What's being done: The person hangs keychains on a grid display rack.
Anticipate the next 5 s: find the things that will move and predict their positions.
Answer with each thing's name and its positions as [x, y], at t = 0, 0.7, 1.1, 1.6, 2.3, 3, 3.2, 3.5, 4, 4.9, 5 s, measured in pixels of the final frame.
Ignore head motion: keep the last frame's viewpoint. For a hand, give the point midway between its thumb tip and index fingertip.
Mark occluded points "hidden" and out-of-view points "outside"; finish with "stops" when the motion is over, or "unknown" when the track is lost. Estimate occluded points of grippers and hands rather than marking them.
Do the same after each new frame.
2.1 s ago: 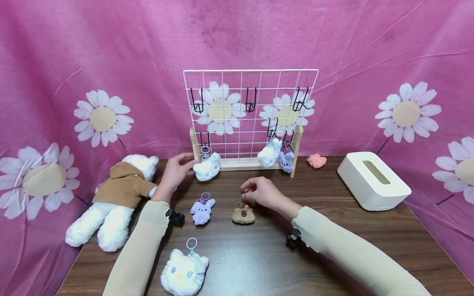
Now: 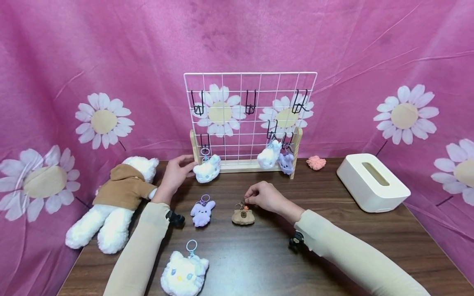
brown plush animal keychain: [243, 216] [243, 217] [243, 217] [244, 213] [245, 200] [263, 175] [270, 169] [281, 155] [296, 140] [299, 135] [298, 135]
right hand: [250, 202] [249, 199] [249, 197] [249, 194] [253, 182] [272, 154] [279, 147] [292, 133] [311, 113] [313, 110] [313, 109]

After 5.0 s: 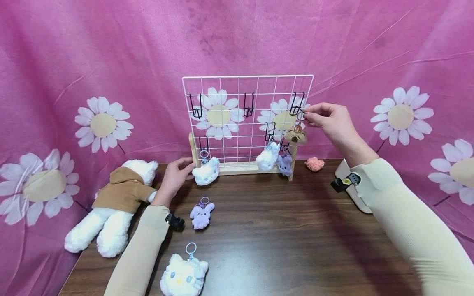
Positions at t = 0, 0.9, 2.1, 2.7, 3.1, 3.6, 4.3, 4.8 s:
right hand: [310, 110] [305, 106] [272, 158] [230, 191] [208, 225] [194, 251] [192, 253] [197, 252]

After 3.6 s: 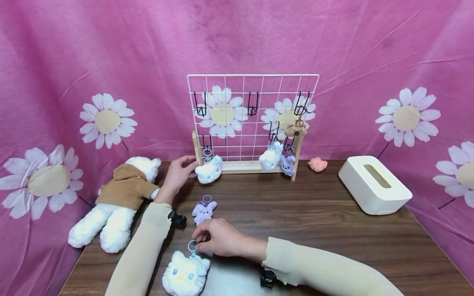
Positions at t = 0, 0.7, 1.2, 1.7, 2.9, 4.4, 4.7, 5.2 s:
white Hello Kitty plush keychain: [186, 274] [186, 274] [186, 274] [185, 273] [194, 257] [227, 196] [233, 177] [244, 152]
right hand: [197, 249] [194, 251] [199, 250] [199, 252] [199, 234] [227, 175] [237, 156] [251, 127]

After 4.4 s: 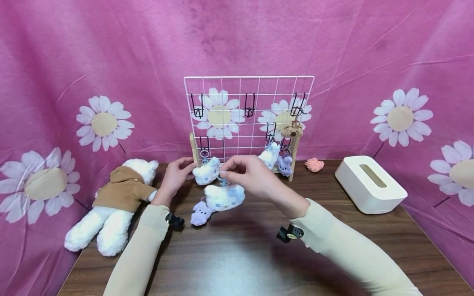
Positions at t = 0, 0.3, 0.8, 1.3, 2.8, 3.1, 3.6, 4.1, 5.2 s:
white Hello Kitty plush keychain: [224, 197] [231, 178] [241, 153] [251, 139] [245, 136] stops
right hand: [225, 176] [234, 157] [248, 128] [257, 112] [257, 109] [257, 108] [258, 109] [262, 121] [228, 177]

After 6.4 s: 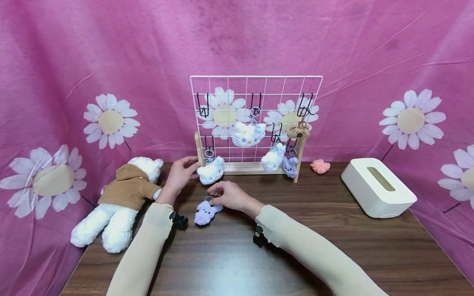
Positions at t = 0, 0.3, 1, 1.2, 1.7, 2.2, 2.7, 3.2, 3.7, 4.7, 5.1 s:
purple plush bunny keychain: [206, 213] [206, 213] [206, 213] [206, 213] [206, 212] [206, 213] [206, 212] [206, 204] [208, 196] [205, 166] [203, 151]
right hand: [212, 199] [212, 201] [213, 203] [214, 203] [213, 201] [213, 198] [210, 194] [208, 188] [210, 183] [207, 146] [205, 129]

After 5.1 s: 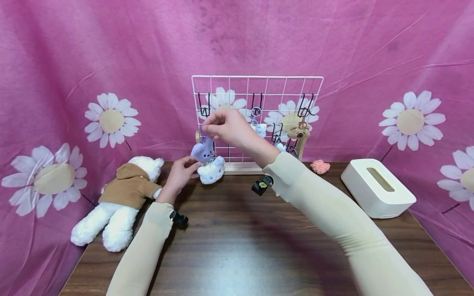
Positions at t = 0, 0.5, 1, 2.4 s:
purple plush bunny keychain: [204, 150] [203, 138] [206, 136] [204, 131]
right hand: [206, 129] [206, 114] [207, 112] [210, 110]

